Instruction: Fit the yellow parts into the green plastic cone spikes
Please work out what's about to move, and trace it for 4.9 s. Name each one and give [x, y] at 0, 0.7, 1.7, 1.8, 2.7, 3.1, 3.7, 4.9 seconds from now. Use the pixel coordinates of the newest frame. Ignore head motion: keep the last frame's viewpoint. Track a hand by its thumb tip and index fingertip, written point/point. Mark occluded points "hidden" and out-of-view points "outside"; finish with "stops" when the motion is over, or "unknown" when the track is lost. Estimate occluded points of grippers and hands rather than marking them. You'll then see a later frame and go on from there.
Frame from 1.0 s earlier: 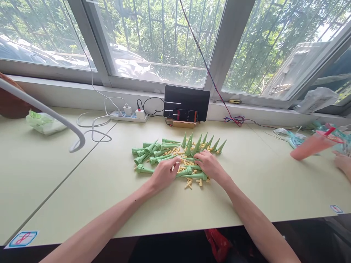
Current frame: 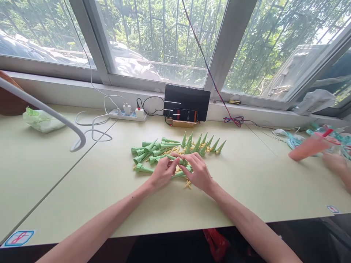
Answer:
green plastic cone spike: [177, 159] [177, 157] [170, 153] [170, 153] [169, 152] [168, 153] [168, 152] [172, 153]
left hand: [180, 159]/[180, 165] [181, 159]/[181, 159] [173, 150]/[173, 148] [173, 150]/[173, 147] [172, 150]/[171, 148] [171, 150]/[170, 149] [171, 151]/[171, 147] [174, 157]/[175, 150]
right hand: [182, 165]/[179, 159] [181, 166]/[180, 157] [184, 160]/[182, 162] [183, 160]/[182, 164] [181, 156]/[183, 162] [177, 160]/[179, 162] [182, 156]/[183, 158] [182, 158]/[178, 158]

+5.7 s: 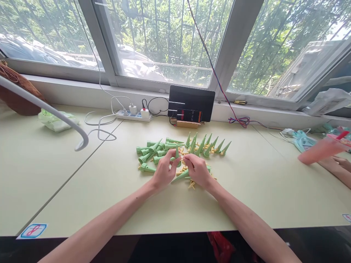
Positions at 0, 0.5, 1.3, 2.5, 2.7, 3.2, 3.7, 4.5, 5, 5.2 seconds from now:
right hand: [186, 159]/[183, 163] [186, 159]/[183, 165] [184, 159]/[182, 159] [185, 158]/[183, 160] [185, 158]/[183, 161] [185, 158]/[184, 162] [182, 162]/[179, 155] [183, 163]/[178, 156] [183, 163]/[179, 159] [182, 161]/[179, 160]

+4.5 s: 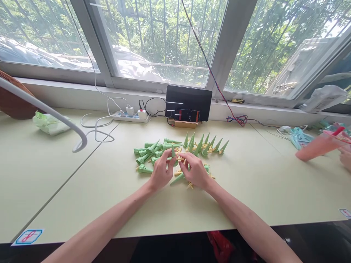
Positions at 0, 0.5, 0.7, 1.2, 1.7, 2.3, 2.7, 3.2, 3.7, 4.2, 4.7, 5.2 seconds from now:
left hand: [175, 158]/[177, 152] [174, 158]/[176, 153] [174, 158]/[176, 153] [176, 158]/[175, 154] [176, 158]/[174, 154] [178, 157]/[177, 155] [178, 156]/[175, 150] [179, 157]/[180, 156] [179, 158]/[179, 156] [179, 159]/[178, 158] [178, 161]/[181, 158] [179, 158]/[177, 160]
right hand: [181, 163]/[176, 156] [181, 163]/[177, 160] [180, 162]/[177, 161] [181, 161]/[178, 162] [181, 161]/[178, 162] [182, 160]/[179, 162] [182, 159]/[179, 162] [184, 156]/[181, 158] [184, 156]/[181, 159] [184, 157]/[185, 163] [184, 157]/[188, 165] [183, 158]/[181, 153]

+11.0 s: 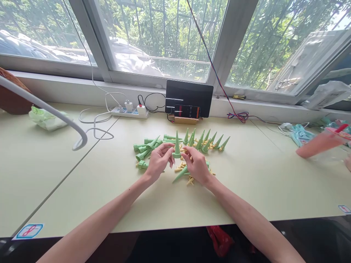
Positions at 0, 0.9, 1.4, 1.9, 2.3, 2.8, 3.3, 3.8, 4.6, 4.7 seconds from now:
left hand: [176, 149]/[175, 147] [181, 153]/[176, 148] [181, 154]/[176, 149] [182, 156]/[178, 151] [183, 158]/[180, 150] stops
right hand: [183, 154]/[181, 150] [184, 154]/[182, 150] [184, 154]/[183, 152] [186, 152]/[184, 157] [186, 152]/[189, 161] [186, 152]/[183, 153] stops

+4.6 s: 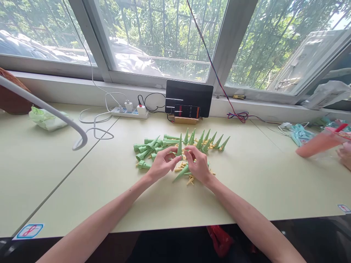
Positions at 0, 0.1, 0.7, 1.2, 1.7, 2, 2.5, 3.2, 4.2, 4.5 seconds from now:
right hand: [186, 152]/[184, 152] [186, 153]/[184, 152] [186, 152]/[184, 154] [186, 152]/[185, 156] [184, 153]/[181, 152] [184, 153]/[184, 159] [185, 152]/[187, 162] [183, 154]/[182, 151] [186, 151]/[189, 161] [184, 152]/[182, 152]

